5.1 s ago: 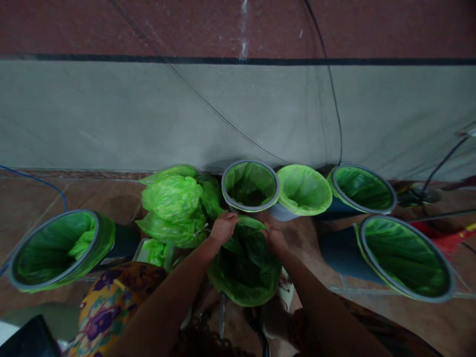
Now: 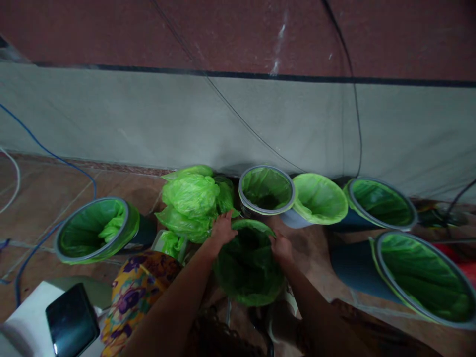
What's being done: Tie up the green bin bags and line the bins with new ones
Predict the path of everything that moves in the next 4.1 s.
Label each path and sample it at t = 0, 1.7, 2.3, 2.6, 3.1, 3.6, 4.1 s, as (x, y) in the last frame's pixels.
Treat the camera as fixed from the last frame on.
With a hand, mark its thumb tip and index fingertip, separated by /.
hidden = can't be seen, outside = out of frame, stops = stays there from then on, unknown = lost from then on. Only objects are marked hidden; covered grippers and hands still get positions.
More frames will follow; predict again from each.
left hand: (235, 233)/(231, 212) (223, 237)/(222, 224) (239, 223)/(238, 226) (234, 229)/(236, 225) (233, 224)/(235, 215) (226, 230)/(229, 233) (234, 223)/(236, 221)

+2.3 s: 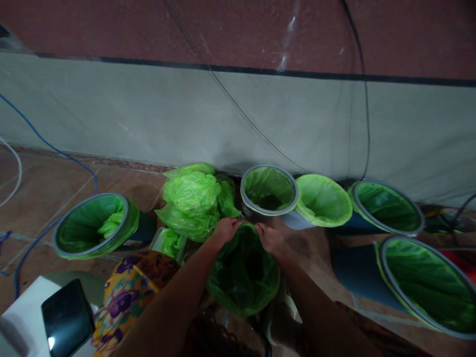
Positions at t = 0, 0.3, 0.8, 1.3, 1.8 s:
left hand: (240, 223)/(239, 225) (235, 228)/(237, 224) (234, 223)/(236, 214) (227, 229)/(230, 232) (234, 223)/(237, 220)
right hand: (257, 226)/(254, 229) (257, 232)/(255, 226) (274, 236)/(277, 231) (258, 234)/(258, 227) (255, 226)/(252, 227)

